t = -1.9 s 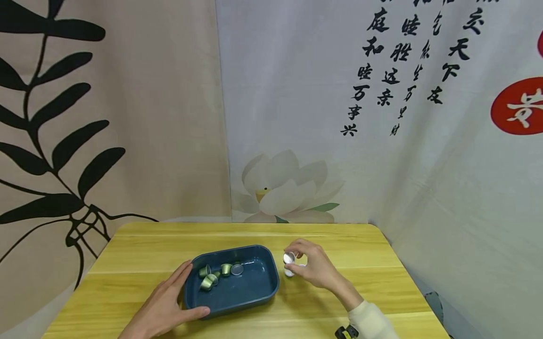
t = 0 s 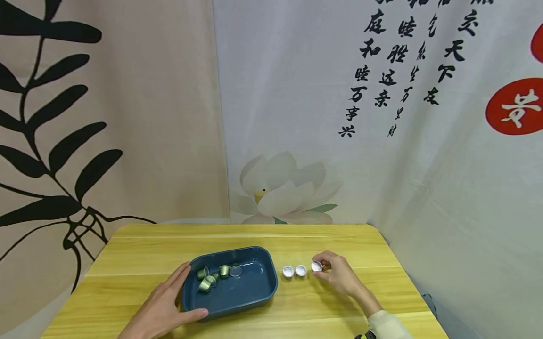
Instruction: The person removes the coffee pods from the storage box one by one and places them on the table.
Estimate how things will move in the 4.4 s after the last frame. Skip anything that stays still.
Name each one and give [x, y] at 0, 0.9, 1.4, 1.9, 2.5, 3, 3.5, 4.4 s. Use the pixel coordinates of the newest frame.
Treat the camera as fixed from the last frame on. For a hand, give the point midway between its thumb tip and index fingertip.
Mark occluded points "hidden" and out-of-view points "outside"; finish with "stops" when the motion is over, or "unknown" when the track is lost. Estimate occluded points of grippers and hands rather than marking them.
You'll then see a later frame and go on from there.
right hand: [307, 267] [305, 269] [305, 269] [305, 269] [304, 265] [301, 258] [289, 253] [256, 259]

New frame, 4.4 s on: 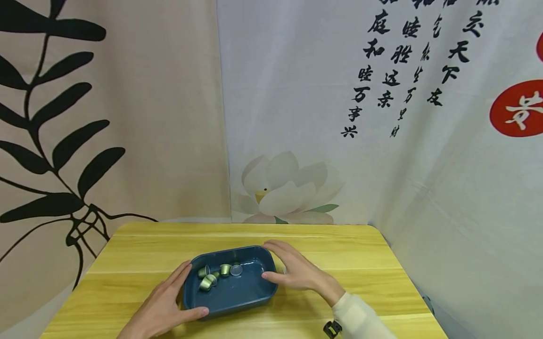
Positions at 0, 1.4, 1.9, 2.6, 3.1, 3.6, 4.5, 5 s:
right hand: [257, 259] [230, 271] [228, 275] [230, 277] [231, 279] [232, 277] [233, 270] [236, 270]

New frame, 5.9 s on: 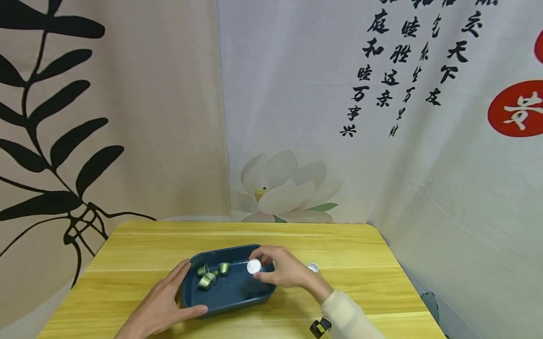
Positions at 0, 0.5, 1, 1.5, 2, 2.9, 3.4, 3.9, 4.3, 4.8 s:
green coffee pod with white inside: [254, 266] [263, 266] [279, 264] [294, 263] [310, 263] [325, 264] stops
right hand: [246, 269] [256, 270] [271, 268] [286, 267] [301, 265] [317, 265] stops

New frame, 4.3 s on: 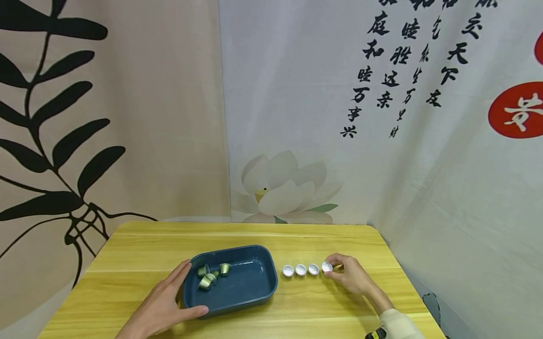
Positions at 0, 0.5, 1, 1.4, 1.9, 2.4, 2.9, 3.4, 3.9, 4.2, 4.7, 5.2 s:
right hand: [319, 269] [319, 268] [318, 270] [318, 270] [318, 270] [317, 269] [318, 268] [316, 262] [301, 259] [286, 260] [265, 263] [248, 265]

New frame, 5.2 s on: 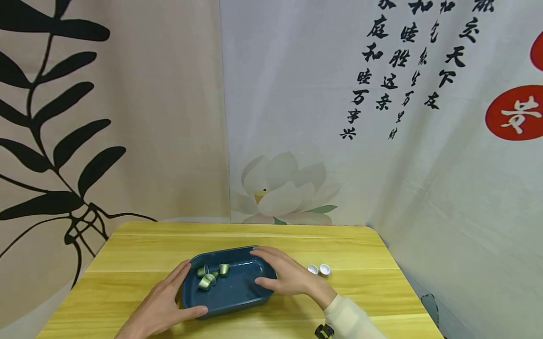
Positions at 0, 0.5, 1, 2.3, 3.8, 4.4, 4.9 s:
green coffee pod with white inside: [224, 269] [224, 269] [224, 269] [229, 276] [237, 271] [243, 271] [255, 268]
right hand: [247, 265] [235, 267] [227, 269] [221, 279] [227, 273] [236, 273] [246, 271]

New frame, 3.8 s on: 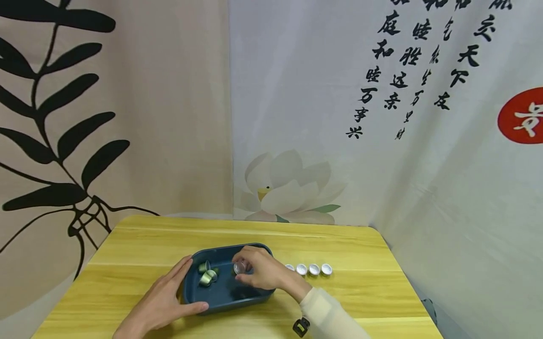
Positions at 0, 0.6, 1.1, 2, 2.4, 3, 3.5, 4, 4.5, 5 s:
green coffee pod with white inside: [239, 268] [245, 268] [257, 266] [288, 270] [295, 275] [296, 281] [295, 285] stops
right hand: [229, 270] [238, 270] [248, 269] [280, 273] [287, 276] [288, 283] [286, 288] stops

